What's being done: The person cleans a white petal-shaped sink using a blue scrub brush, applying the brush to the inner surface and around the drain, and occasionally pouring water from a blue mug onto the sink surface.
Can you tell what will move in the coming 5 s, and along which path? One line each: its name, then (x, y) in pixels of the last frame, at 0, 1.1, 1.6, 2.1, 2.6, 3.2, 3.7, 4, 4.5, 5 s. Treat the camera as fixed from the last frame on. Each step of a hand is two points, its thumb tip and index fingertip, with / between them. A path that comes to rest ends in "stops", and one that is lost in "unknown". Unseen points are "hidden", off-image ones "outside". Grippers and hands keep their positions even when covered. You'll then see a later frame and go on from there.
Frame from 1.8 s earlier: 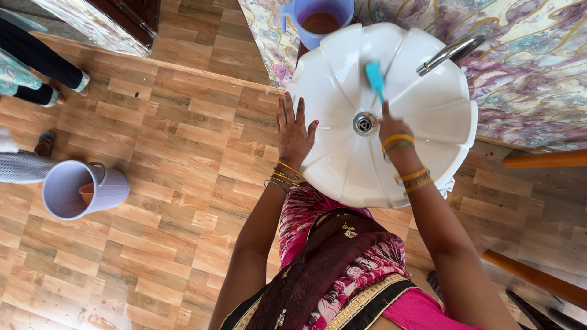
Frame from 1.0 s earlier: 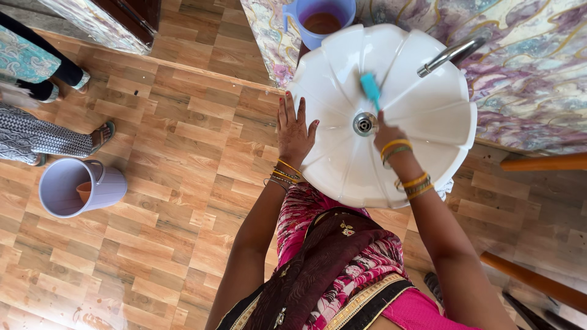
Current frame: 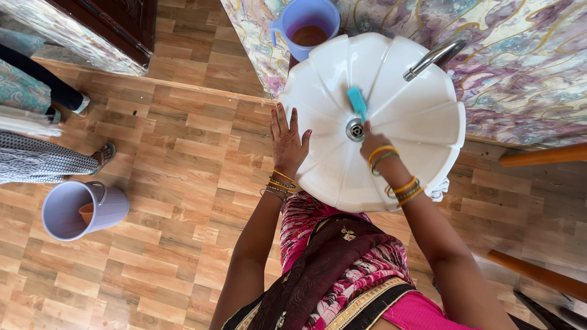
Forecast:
turquoise scrub brush: (361, 111) (365, 124) (360, 139) (339, 128) (339, 135) (325, 158) (313, 148) (340, 147) (340, 153) (334, 159)
left hand: (310, 130)/(293, 108) (312, 135)/(296, 112) (309, 136)/(295, 113) (331, 151)/(325, 129) (327, 155)/(329, 150) (304, 159)/(305, 157) (300, 149)/(294, 156) (327, 150)/(321, 159) (325, 157)/(323, 162) (316, 162)/(316, 164)
right hand: (368, 144)/(371, 118) (373, 152)/(374, 128) (361, 172)/(368, 148) (339, 147)/(340, 139) (330, 157)/(334, 147) (358, 176)/(364, 163) (365, 186)/(367, 172) (365, 188)/(362, 175) stops

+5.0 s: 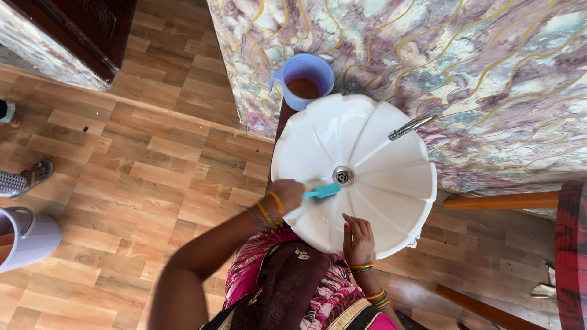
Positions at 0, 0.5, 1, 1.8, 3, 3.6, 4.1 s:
turquoise scrub brush: (316, 192) (312, 202) (322, 215) (339, 209) (361, 194) stops
left hand: (299, 195)/(298, 196) (295, 203)/(291, 204) (306, 216)/(298, 216) (326, 211)/(318, 215) (346, 199)/(340, 199) (347, 199)/(347, 195) (347, 197)/(345, 194)
right hand: (348, 223)/(345, 214) (350, 223)/(349, 213) (351, 224)/(357, 209) (351, 224)/(360, 209) (353, 224)/(359, 209) (354, 227)/(354, 214) (352, 228)/(353, 215)

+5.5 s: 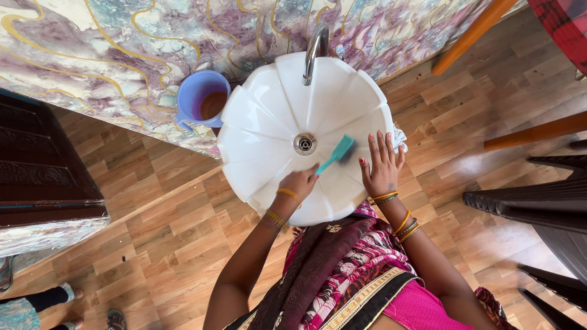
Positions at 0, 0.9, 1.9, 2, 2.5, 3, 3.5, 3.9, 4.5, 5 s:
turquoise scrub brush: (334, 157) (325, 137) (332, 120) (334, 115) (330, 118) (315, 119) (311, 121) (309, 122) (304, 124) (311, 113)
left hand: (318, 177)/(320, 165) (313, 159)/(311, 149) (318, 144)/(317, 131) (320, 140)/(319, 129) (317, 144)/(316, 132) (306, 141)/(303, 129) (300, 142)/(297, 130) (300, 140)/(296, 130) (296, 144)/(292, 133) (304, 134)/(299, 123)
right hand: (362, 157)/(372, 135) (378, 170)/(391, 139) (375, 158)/(373, 131) (373, 156)/(366, 133) (358, 161)/(354, 149) (358, 162)/(353, 153) (359, 159)/(353, 153) stops

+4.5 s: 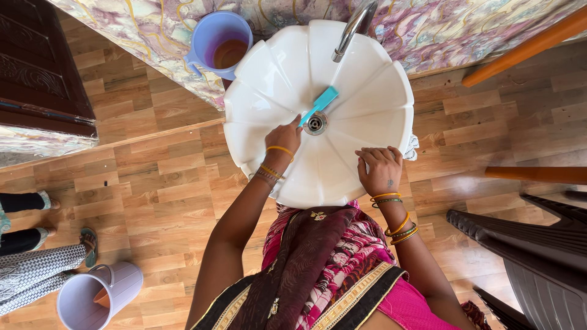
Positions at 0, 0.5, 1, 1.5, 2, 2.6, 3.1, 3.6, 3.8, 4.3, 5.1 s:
turquoise scrub brush: (316, 108) (325, 99) (336, 96) (328, 117) (305, 109) (303, 113) (301, 115) (293, 114) (297, 116) (293, 117) (317, 113)
left hand: (302, 128)/(300, 115) (312, 119)/(310, 106) (323, 118)/(321, 105) (325, 152)/(305, 123) (281, 148)/(262, 125) stops
right hand: (363, 157)/(358, 154) (363, 157)/(359, 152) (364, 159)/(360, 154) (327, 137)/(335, 122) (329, 131)/(318, 115) (330, 131)/(311, 116) (325, 135)/(312, 119) (318, 134)/(305, 119) (319, 137)/(308, 120) (318, 135)/(303, 120) (336, 135)/(326, 118)

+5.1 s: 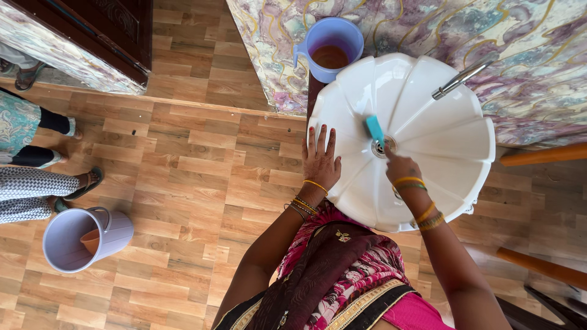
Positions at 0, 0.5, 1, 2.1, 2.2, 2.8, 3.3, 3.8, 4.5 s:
turquoise scrub brush: (379, 138) (381, 138) (387, 136) (389, 137) (392, 130) (387, 133) (382, 155) (383, 162) (379, 163)
left hand: (339, 159)/(332, 128) (339, 160)/(333, 130) (339, 160)/(332, 131) (338, 158)/(329, 131) (338, 159)/(330, 132) (336, 159)/(327, 133) (331, 150)/(324, 125) (301, 80)/(305, 53) (313, 75)/(305, 69)
right hand: (390, 164)/(386, 145) (389, 162)/(389, 141) (385, 155)/(391, 139) (390, 147)/(393, 152) (397, 148)/(399, 137) (391, 150)/(393, 137) (392, 183)/(398, 159) (393, 205)/(400, 182) (391, 202)/(396, 185)

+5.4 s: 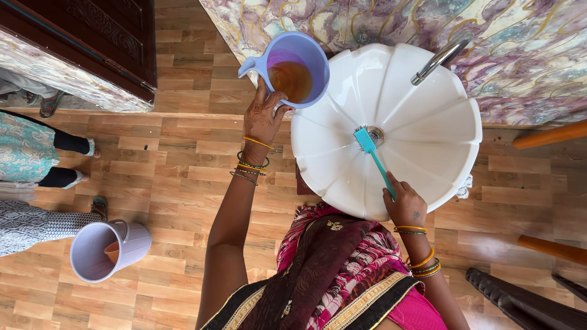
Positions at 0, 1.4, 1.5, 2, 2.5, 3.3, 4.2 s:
turquoise scrub brush: (372, 153) (355, 143) (354, 142) (347, 139) (368, 130) (336, 147) (347, 147)
blue plastic mug: (293, 72) (297, 85) (298, 85) (281, 71) (286, 52) (304, 49) (305, 45)
left hand: (289, 107)/(283, 97) (293, 123)/(293, 109) (293, 123)/(295, 108) (282, 106)/(276, 98) (290, 78)/(282, 73) (305, 75)/(298, 68) (298, 80)/(284, 63)
right hand: (386, 189)/(388, 172) (362, 174)/(367, 159) (361, 173)/(366, 158) (354, 173)/(358, 157) (370, 167)/(377, 149) (347, 184)/(351, 166) (358, 185)/(360, 165)

